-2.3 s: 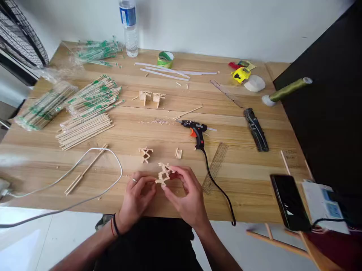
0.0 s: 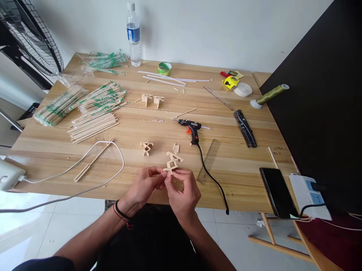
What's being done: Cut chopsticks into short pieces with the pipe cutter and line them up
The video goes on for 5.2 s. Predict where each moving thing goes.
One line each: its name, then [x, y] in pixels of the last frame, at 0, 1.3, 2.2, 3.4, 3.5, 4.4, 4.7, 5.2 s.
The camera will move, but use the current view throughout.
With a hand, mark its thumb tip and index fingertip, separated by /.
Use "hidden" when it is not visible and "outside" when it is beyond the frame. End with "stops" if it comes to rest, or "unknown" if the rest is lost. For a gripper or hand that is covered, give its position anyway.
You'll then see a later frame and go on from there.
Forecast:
wooden lattice piece made of chopstick segments: [173, 163] [160, 168] [147, 133] [150, 140] [150, 139] [150, 141] [153, 144] [151, 138]
left hand: [170, 173]/[167, 179] [130, 161]/[127, 168] [155, 143]/[155, 136] [154, 146]/[157, 132] [155, 147]/[155, 130] [153, 147]/[155, 128] [151, 149]/[158, 133] [155, 144]/[156, 131]
right hand: [171, 173]/[170, 175] [169, 175]/[165, 176] [165, 138]/[156, 137] [171, 134]/[169, 136] [173, 132]/[170, 137] [161, 136]/[160, 140] [160, 137]/[160, 143] [170, 132]/[170, 138]

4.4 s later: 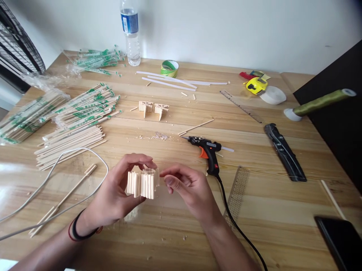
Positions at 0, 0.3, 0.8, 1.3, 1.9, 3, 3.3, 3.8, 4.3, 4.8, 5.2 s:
wooden lattice piece made of chopstick segments: [142, 184] [148, 186] [145, 174] [145, 168] [152, 169] [149, 168] [149, 168] [149, 168] [152, 170] [146, 167] [161, 177]
left hand: [148, 190]/[150, 161] [144, 189]/[155, 169] [151, 185]/[153, 164] [151, 184]/[145, 155] [155, 192]/[152, 154] [154, 187]/[151, 157] [154, 188]/[150, 157] [156, 187]/[151, 155] [157, 188]/[153, 155] [152, 184]/[149, 150] [160, 195]/[159, 165]
right hand: [162, 176]/[159, 179] [159, 176]/[159, 182] [177, 169]/[175, 177] [179, 164]/[173, 176] [173, 166]/[171, 175] [163, 183]/[159, 183] [163, 184]/[159, 182] [164, 183]/[157, 183] [162, 182]/[159, 181] [170, 174]/[172, 179] [163, 184]/[162, 160]

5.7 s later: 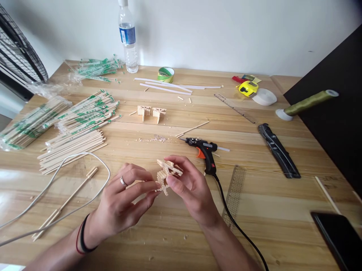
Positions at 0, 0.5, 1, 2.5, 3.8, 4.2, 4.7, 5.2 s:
left hand: [155, 189]/[161, 188] [153, 189]/[160, 187] [153, 186]/[158, 184] [154, 188]/[161, 187] [153, 186]/[160, 181] [149, 181]/[157, 180] [150, 179]/[157, 174] [149, 180]/[158, 179]
right hand: [167, 177]/[167, 161] [166, 176]/[167, 162] [169, 174]/[167, 162] [164, 177]/[165, 163] [167, 173]/[167, 164] [167, 176]/[165, 158] [167, 177]/[170, 155] [171, 176]/[169, 154]

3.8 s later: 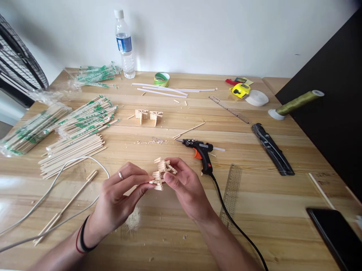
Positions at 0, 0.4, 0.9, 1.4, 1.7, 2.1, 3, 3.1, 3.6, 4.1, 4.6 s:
wooden lattice piece made of chopstick segments: [162, 173] [161, 172] [164, 171] [165, 171] [166, 171] [164, 171] [166, 169] [166, 170] [163, 171] [168, 163] [166, 164]
left hand: [151, 186]/[157, 181] [148, 182]/[154, 181] [148, 180]/[154, 175] [147, 181]/[155, 180] [148, 182]/[157, 180] [148, 180]/[151, 184] [148, 180]/[157, 177] [148, 182]/[159, 180] [148, 183]/[152, 184] [128, 162]/[130, 169] [128, 156]/[132, 153]
right hand: [163, 173]/[164, 165] [164, 176]/[162, 159] [164, 178]/[166, 156] [167, 176]/[165, 155] [166, 176]/[165, 156] [163, 178]/[163, 157] [166, 176]/[166, 154] [165, 177]/[165, 155] [159, 181]/[160, 157] [166, 170]/[169, 149] [164, 171]/[167, 150]

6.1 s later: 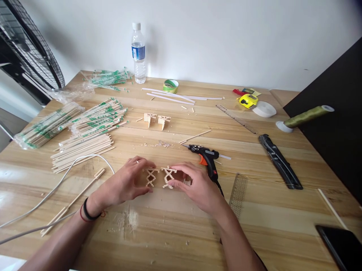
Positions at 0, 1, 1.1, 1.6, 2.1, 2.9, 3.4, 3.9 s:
wooden lattice piece made of chopstick segments: [169, 178] [168, 178] [168, 178] [169, 178] [169, 178] [170, 175] [176, 161] [194, 121]
wooden lattice piece made of chopstick segments: [151, 178] [151, 177] [151, 177] [151, 177] [151, 177] [150, 172] [148, 165] [180, 116]
left hand: [151, 188]/[157, 168] [153, 185]/[159, 168] [153, 184]/[159, 167] [152, 189]/[160, 168] [151, 188]/[156, 166] [150, 181]/[156, 164] [149, 171]/[152, 153] [182, 119]/[181, 113]
right hand: [167, 179]/[167, 170] [169, 185]/[161, 164] [169, 185]/[161, 165] [169, 187]/[161, 164] [169, 188]/[163, 163] [169, 184]/[165, 162] [177, 169]/[180, 148] [192, 125]/[193, 110]

